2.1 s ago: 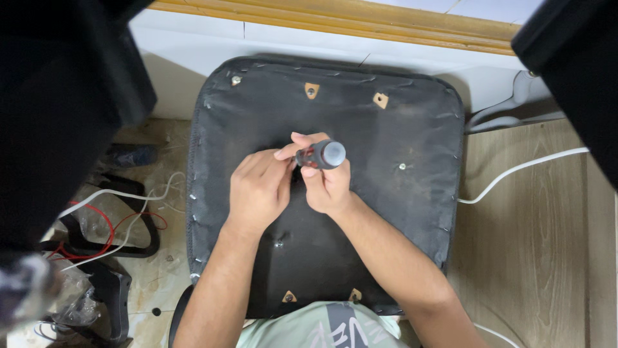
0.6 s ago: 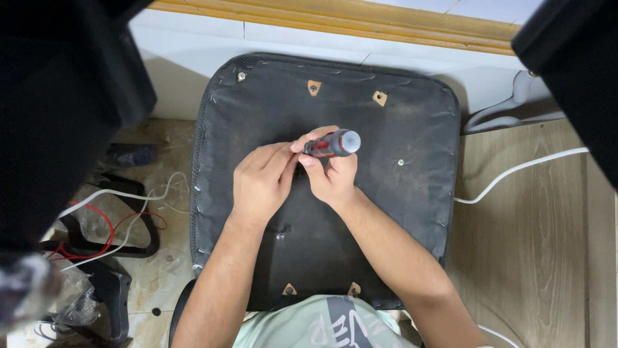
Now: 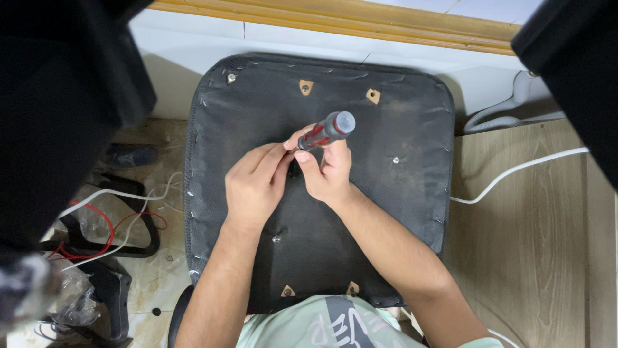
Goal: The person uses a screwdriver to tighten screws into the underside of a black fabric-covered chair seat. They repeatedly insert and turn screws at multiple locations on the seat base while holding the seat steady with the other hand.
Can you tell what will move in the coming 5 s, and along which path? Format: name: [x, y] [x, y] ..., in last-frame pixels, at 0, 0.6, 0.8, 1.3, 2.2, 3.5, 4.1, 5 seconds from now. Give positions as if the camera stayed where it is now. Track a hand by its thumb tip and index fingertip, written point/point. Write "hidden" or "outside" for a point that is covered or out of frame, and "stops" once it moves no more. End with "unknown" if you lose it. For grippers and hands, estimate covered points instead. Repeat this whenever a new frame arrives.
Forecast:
red and grey screwdriver: [323, 132] [325, 143] [329, 140] [331, 146] [318, 154] [328, 153] stops
left hand: [288, 152]/[284, 147] [291, 153]/[287, 150] [291, 154]/[290, 149] [292, 157]/[290, 153] [287, 157]/[288, 154] [292, 157]/[292, 154] stops
right hand: [297, 151]/[303, 136] [299, 154]/[303, 135] [310, 154]/[303, 132] [308, 157]/[301, 135] [292, 157]/[300, 142] [299, 160]/[305, 142] [305, 161]/[303, 142] [307, 160]/[305, 137]

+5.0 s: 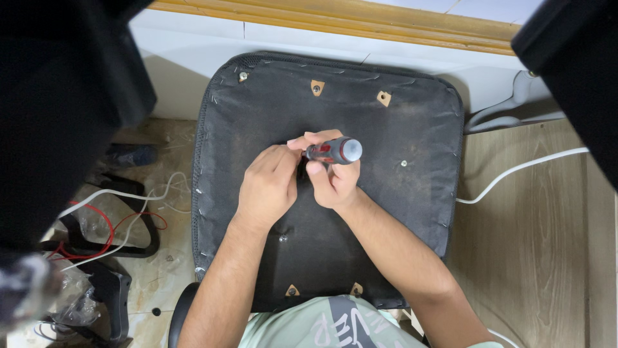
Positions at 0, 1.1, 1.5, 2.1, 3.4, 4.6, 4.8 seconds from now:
right hand: [311, 160]/[309, 138] [301, 158]/[304, 143] [299, 160]/[306, 144] [301, 163]/[311, 144] [296, 164]/[310, 146] [306, 163]/[304, 144] [299, 158]/[308, 142]

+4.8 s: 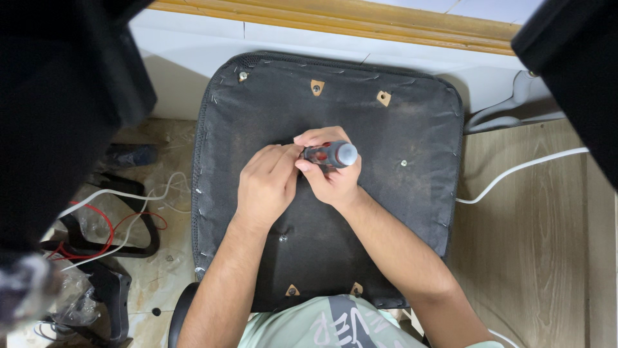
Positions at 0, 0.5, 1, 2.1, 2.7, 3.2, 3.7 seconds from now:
right hand: [299, 157]/[309, 142] [296, 162]/[303, 143] [299, 160]/[300, 144] [291, 165]/[303, 148] [292, 162]/[300, 147] stops

